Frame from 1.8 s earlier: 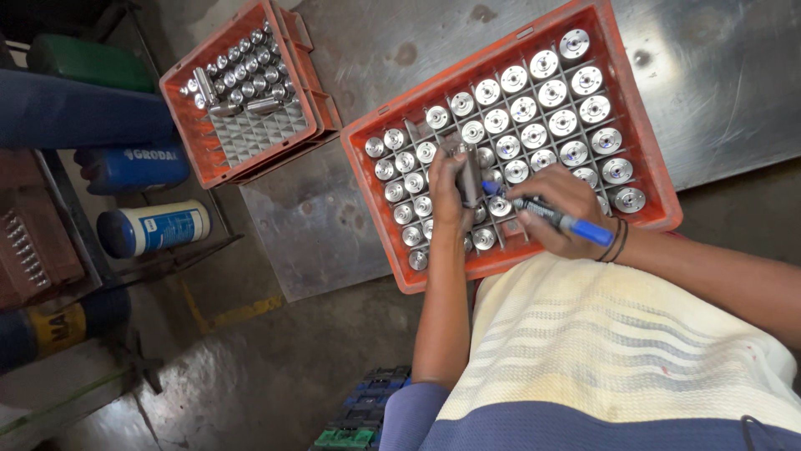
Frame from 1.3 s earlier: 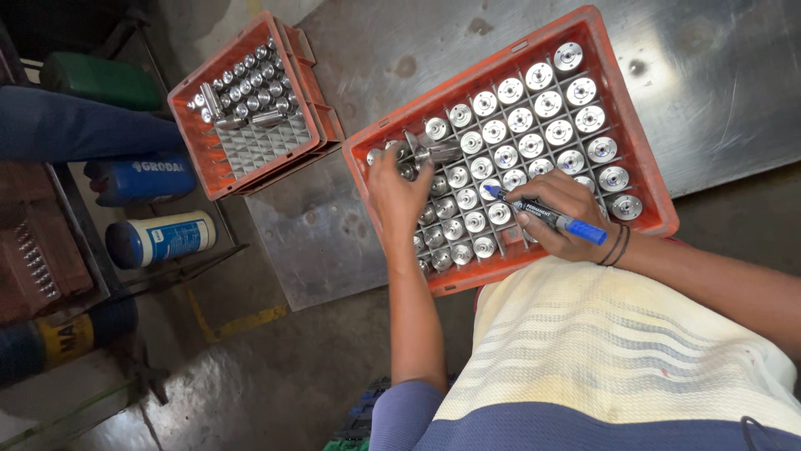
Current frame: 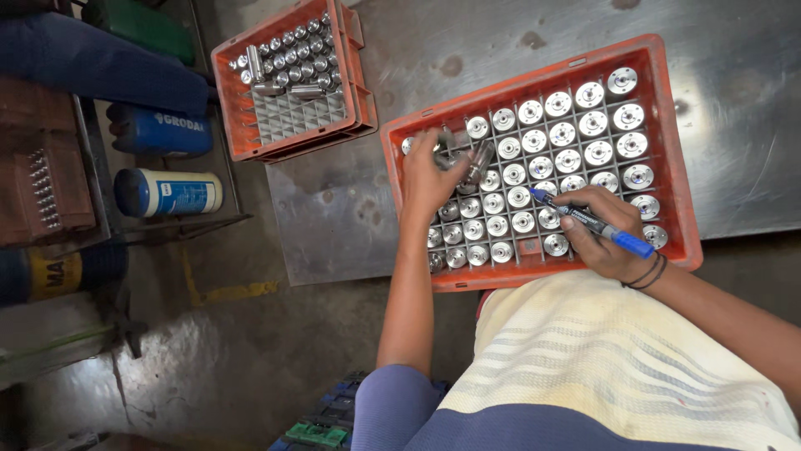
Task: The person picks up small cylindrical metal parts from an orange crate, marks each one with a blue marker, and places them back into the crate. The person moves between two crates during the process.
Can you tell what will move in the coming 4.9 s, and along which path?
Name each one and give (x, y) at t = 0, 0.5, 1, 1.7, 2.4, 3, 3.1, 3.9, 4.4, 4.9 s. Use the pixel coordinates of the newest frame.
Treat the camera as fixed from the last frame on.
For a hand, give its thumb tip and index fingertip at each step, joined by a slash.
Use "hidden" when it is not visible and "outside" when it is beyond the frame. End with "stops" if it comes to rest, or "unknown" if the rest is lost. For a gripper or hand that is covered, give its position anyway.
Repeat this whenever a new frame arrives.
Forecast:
blue marker: (591, 223) (587, 226) (567, 241) (545, 249) (561, 228) (542, 256) (555, 239) (565, 228) (561, 241) (555, 235)
silver metal cylinder: hidden hidden (417, 162) (483, 190) (431, 142) stops
silver metal cylinder: (435, 166) (435, 166) (435, 166) (435, 166) (421, 170) (491, 201) (487, 205) (437, 166) stops
silver metal cylinder: (414, 171) (414, 171) (414, 171) (414, 171) (414, 171) (414, 171) (414, 171) (394, 171) (492, 193) (441, 148)
left hand: (470, 161)/(452, 143) (467, 160)/(443, 137) (412, 142)/(412, 129) (471, 164)/(479, 155) (430, 170)/(414, 151) (488, 171)/(486, 162) (489, 176)/(485, 165) (408, 173)/(390, 153) (479, 161)/(497, 158) (456, 154)/(435, 134)
right hand: (563, 218)/(561, 201) (559, 220)/(556, 202) (536, 235)/(532, 218) (524, 245)/(516, 228) (533, 228)/(528, 211) (524, 250)/(517, 234) (527, 242)/(519, 225) (537, 227)/(533, 211) (530, 243)/(524, 226) (531, 235)/(525, 217)

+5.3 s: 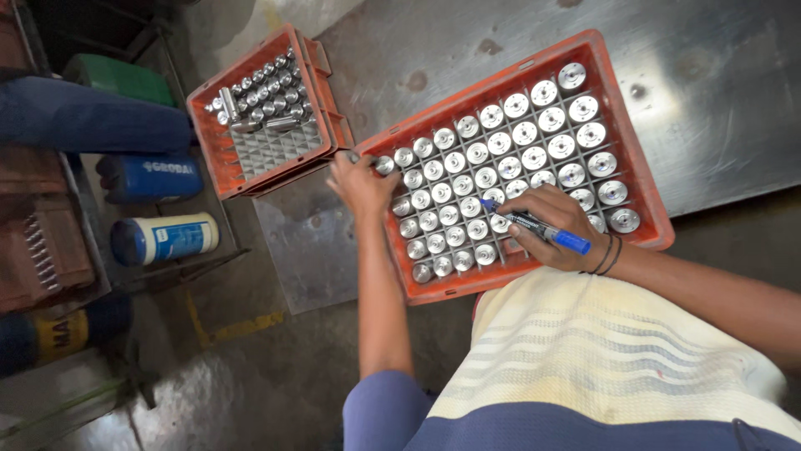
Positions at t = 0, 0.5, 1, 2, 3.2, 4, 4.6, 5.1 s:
blue marker: (536, 225) (537, 237) (557, 258) (566, 239) (566, 239) (631, 254) (617, 253) (631, 238)
silver metal cylinder: (384, 164) (475, 196) (479, 218) (511, 246) (511, 246) hidden hidden hidden
silver metal cylinder: (422, 273) (422, 273) (422, 273) (398, 270) (420, 273) (427, 271) stops
silver metal cylinder: hidden hidden hidden hidden hidden (504, 210) (526, 215) (510, 215)
left hand: (395, 171)/(366, 151) (452, 174)/(475, 167) (483, 200)/(489, 191) (400, 272)/(386, 248) (423, 278)/(412, 265) (490, 199)/(492, 186) (515, 199)/(516, 184) (523, 209)/(505, 205)
right hand: (514, 226)/(506, 212) (511, 245)/(502, 232) (537, 251)/(528, 237) (533, 237)/(525, 225) (539, 237)/(531, 223) (601, 250)/(593, 235) (581, 263)/(573, 245) (600, 234)/(595, 216)

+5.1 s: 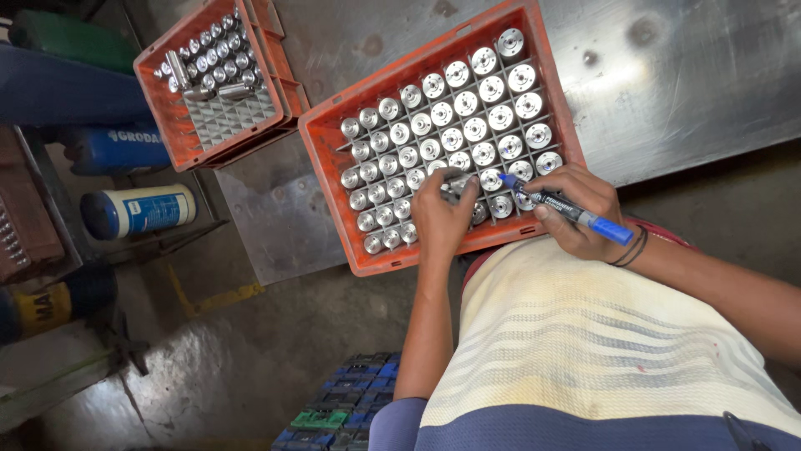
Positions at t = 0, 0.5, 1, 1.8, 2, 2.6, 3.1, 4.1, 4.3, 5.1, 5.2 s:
blue marker: (566, 209) (546, 231) (543, 234) (578, 204) (545, 231) (556, 230) (598, 204) (574, 223) (605, 217) (620, 194) (618, 194)
silver metal cylinder: (459, 162) (435, 164) (474, 180) hidden hidden hidden hidden hidden hidden hidden hidden
silver metal cylinder: (483, 153) (483, 153) (477, 154) (466, 157) (473, 159) (486, 171) hidden hidden hidden hidden hidden
silver metal cylinder: (509, 147) (509, 147) (509, 147) (509, 147) (509, 147) (509, 147) (509, 147) (506, 163) (500, 142) (508, 154) (507, 150)
left hand: (473, 180)/(459, 176) (429, 156)/(440, 136) (472, 153)/(471, 147) (476, 156)/(457, 137) (452, 133)/(475, 125) (476, 150)/(478, 142) (519, 162)/(491, 145) (495, 139)/(502, 130) (505, 145)/(495, 130) (491, 175)/(515, 150) (488, 171)/(500, 133)
right hand: (537, 205)/(534, 188) (521, 224)/(516, 207) (521, 224)/(514, 211) (544, 200)/(540, 184) (525, 222)/(521, 206) (535, 220)/(530, 204) (568, 194)/(566, 176) (547, 224)/(545, 207) (572, 208)/(569, 191) (592, 181)/(590, 165) (591, 180)/(589, 165)

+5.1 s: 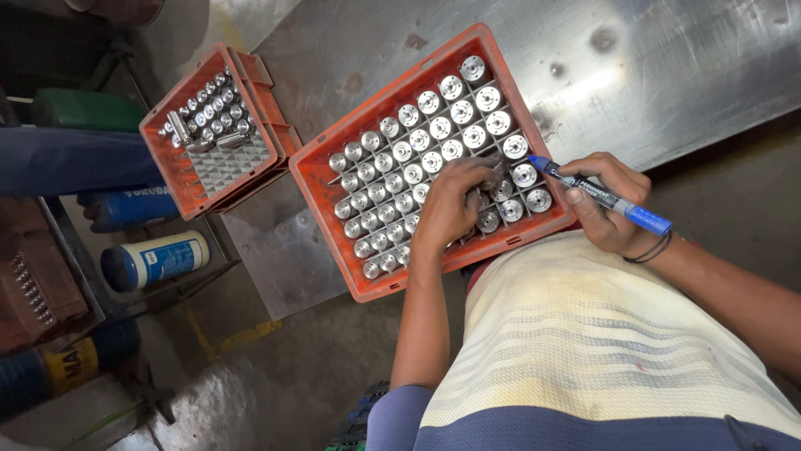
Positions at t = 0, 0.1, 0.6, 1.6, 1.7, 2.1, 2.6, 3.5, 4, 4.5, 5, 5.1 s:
blue marker: (599, 194) (598, 194) (593, 189) (596, 181) (601, 182) (558, 213) (564, 233) (534, 234) (537, 233) (548, 206) (535, 226) (533, 216)
silver metal cylinder: (488, 169) (486, 166) (472, 169) hidden hidden hidden hidden hidden hidden hidden hidden hidden
silver metal cylinder: (514, 147) (514, 147) (514, 147) (514, 147) (502, 152) (487, 166) (495, 169) (513, 151) stops
silver metal cylinder: hidden hidden hidden hidden hidden (431, 163) (431, 163) (421, 172) (467, 183) (424, 164) hidden hidden
silver metal cylinder: hidden hidden hidden hidden hidden hidden hidden (453, 149) (453, 149) (453, 149) (435, 152) (464, 161)
left hand: (477, 190)/(496, 164) (473, 187)/(480, 149) (481, 195)/(466, 161) (528, 161)/(497, 155) (512, 159)/(488, 144) (465, 139)/(498, 138) (490, 149)/(496, 146) (408, 161)/(426, 144) (464, 165)/(461, 152) (445, 166)/(420, 150) (424, 142)/(440, 130) (439, 138)/(465, 132)
right hand: (570, 185)/(567, 170) (570, 185)/(567, 170) (563, 182)/(559, 168) (567, 174)/(565, 158) (570, 174)/(567, 159) (528, 220)/(524, 205) (544, 224)/(538, 209) (516, 230)/(507, 216) (513, 229)/(506, 216) (523, 205)/(519, 190) (515, 220)/(508, 204) (511, 214)/(504, 198)

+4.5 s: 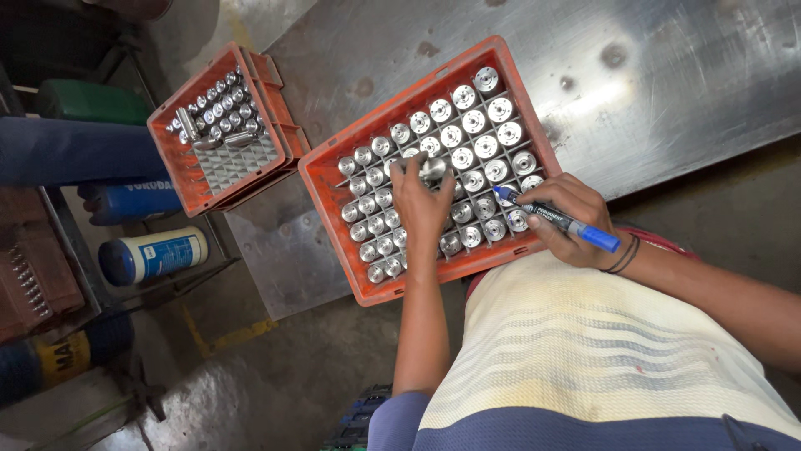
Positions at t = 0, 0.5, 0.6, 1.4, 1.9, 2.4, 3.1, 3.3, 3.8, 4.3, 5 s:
blue marker: (556, 218) (542, 237) (540, 227) (562, 217) (563, 226) (547, 233) (575, 207) (589, 203) (564, 216) (573, 214) (549, 236)
silver metal cylinder: (462, 158) (444, 159) (471, 169) (460, 165) hidden hidden hidden hidden hidden hidden hidden
silver metal cylinder: (486, 147) (486, 147) (486, 147) (486, 147) (456, 145) (488, 174) hidden hidden hidden hidden hidden
silver metal cylinder: (509, 133) (509, 133) (509, 133) (509, 133) (509, 133) (509, 133) (509, 133) (475, 139) (493, 171) (501, 145) (508, 133)
silver metal cylinder: (499, 109) (499, 109) (499, 109) (499, 109) (499, 109) (499, 109) (499, 109) (499, 109) (499, 109) (499, 109) (465, 139)
left hand: (452, 173)/(428, 156) (434, 149)/(450, 138) (448, 146)/(474, 141) (476, 167)/(451, 145) (458, 151)/(459, 128) (486, 147)/(490, 139) (526, 140)/(498, 125) (488, 133)/(475, 125) (479, 140)/(498, 140) (511, 149)/(494, 133) (446, 110)/(468, 101)
right hand: (530, 215)/(527, 201) (522, 230)/(515, 215) (518, 224)/(512, 208) (536, 213)/(532, 196) (535, 223)/(532, 207) (530, 227)/(524, 212) (550, 200)/(547, 185) (557, 199)/(554, 184) (532, 219)/(527, 205) (548, 208)/(544, 193) (531, 226)/(525, 211)

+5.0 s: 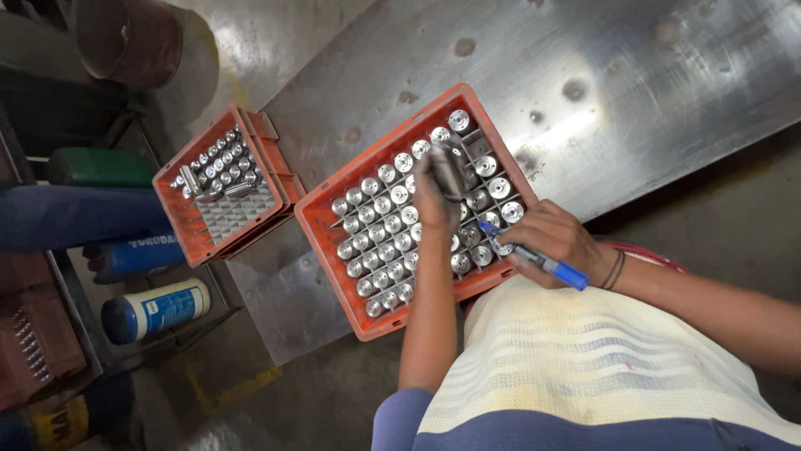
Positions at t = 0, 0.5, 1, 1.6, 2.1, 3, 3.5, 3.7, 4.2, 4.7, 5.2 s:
blue marker: (534, 257) (539, 249) (555, 227) (548, 223) (557, 218) (549, 225) (553, 220) (530, 241) (530, 244) (537, 228) (539, 221)
silver metal cylinder: (447, 173) (479, 195) (473, 144) stops
silver metal cylinder: (458, 120) (458, 120) (458, 120) (458, 120) (423, 134) (451, 146) (460, 120) stops
silver metal cylinder: (439, 135) (439, 135) (439, 135) (430, 137) hidden hidden (431, 143) (428, 169) (471, 196) (432, 135) (424, 143)
left hand: (428, 149)/(447, 139) (476, 168)/(474, 160) (476, 141)/(457, 130) (445, 118)/(430, 112) (412, 135)/(415, 113) (463, 141)/(450, 133) (441, 143)/(417, 130) (415, 146)/(428, 140) (467, 164)/(467, 162) (435, 147)/(420, 132) (421, 132)/(397, 138)
right hand: (516, 248)/(509, 235) (520, 239)/(514, 227) (526, 224)/(524, 208) (523, 220)/(518, 205) (526, 218)/(522, 203) (523, 224)/(518, 210) (526, 217)/(522, 201) (511, 237)/(505, 221) (511, 236)/(505, 223) (514, 226)/(509, 210) (516, 221)/(510, 206)

